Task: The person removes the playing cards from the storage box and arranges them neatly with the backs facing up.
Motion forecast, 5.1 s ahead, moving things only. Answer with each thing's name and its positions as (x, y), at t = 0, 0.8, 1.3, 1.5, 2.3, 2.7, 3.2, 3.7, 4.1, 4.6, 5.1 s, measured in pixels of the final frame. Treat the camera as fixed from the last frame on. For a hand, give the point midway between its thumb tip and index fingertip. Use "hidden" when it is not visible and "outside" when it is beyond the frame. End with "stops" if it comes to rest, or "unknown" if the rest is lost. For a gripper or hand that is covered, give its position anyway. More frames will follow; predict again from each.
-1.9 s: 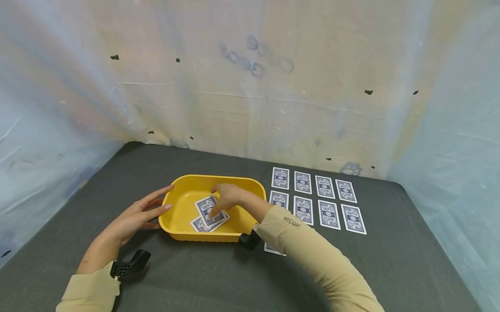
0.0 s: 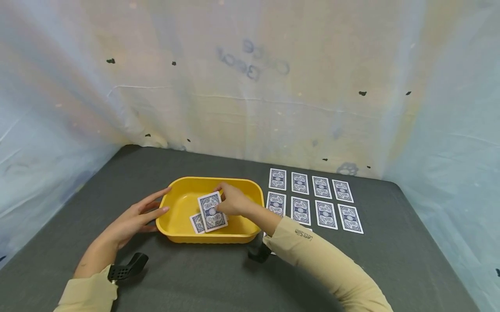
blue-backed playing card: (212, 211) (227, 207) (243, 209) (250, 210) (277, 222) (293, 228) (308, 236) (319, 241) (328, 244) (332, 248) (332, 249)
right hand: (210, 202) (227, 194) (243, 198) (251, 200) (278, 212) (295, 218) (309, 225) (321, 230) (328, 234) (332, 238) (332, 239)

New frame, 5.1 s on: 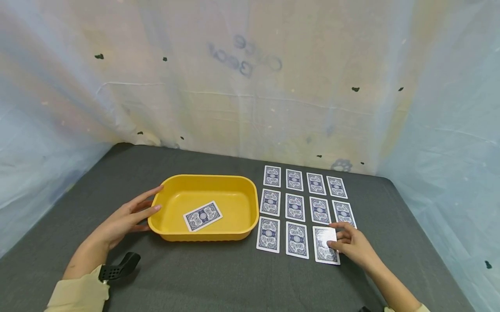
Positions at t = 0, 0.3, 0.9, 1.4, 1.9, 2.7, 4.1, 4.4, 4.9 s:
right hand: (326, 236) (326, 237) (325, 238) (324, 238) (318, 230) (293, 215) (232, 202) (221, 202) (205, 205)

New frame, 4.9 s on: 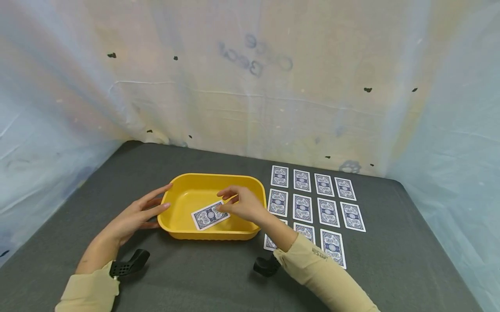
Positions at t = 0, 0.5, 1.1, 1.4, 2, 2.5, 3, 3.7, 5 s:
blue-backed playing card: (211, 215) (211, 215) (212, 215) (214, 219) (219, 218) (226, 210) (236, 204) (253, 203) (289, 217)
right hand: (214, 204) (204, 210) (206, 218) (209, 218) (214, 215) (223, 201) (235, 197) (253, 195) (288, 210)

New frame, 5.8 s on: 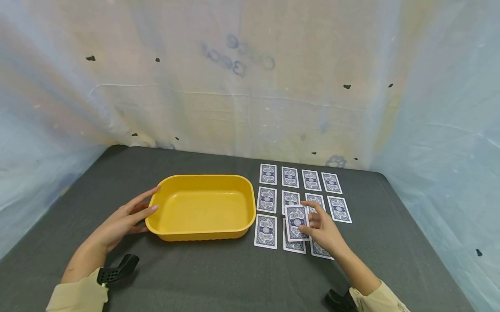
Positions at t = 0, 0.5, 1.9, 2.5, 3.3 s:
blue-backed playing card: (298, 223) (314, 227) (348, 238) (350, 243) (350, 244)
right hand: (297, 215) (314, 220) (347, 229) (348, 235) (347, 236)

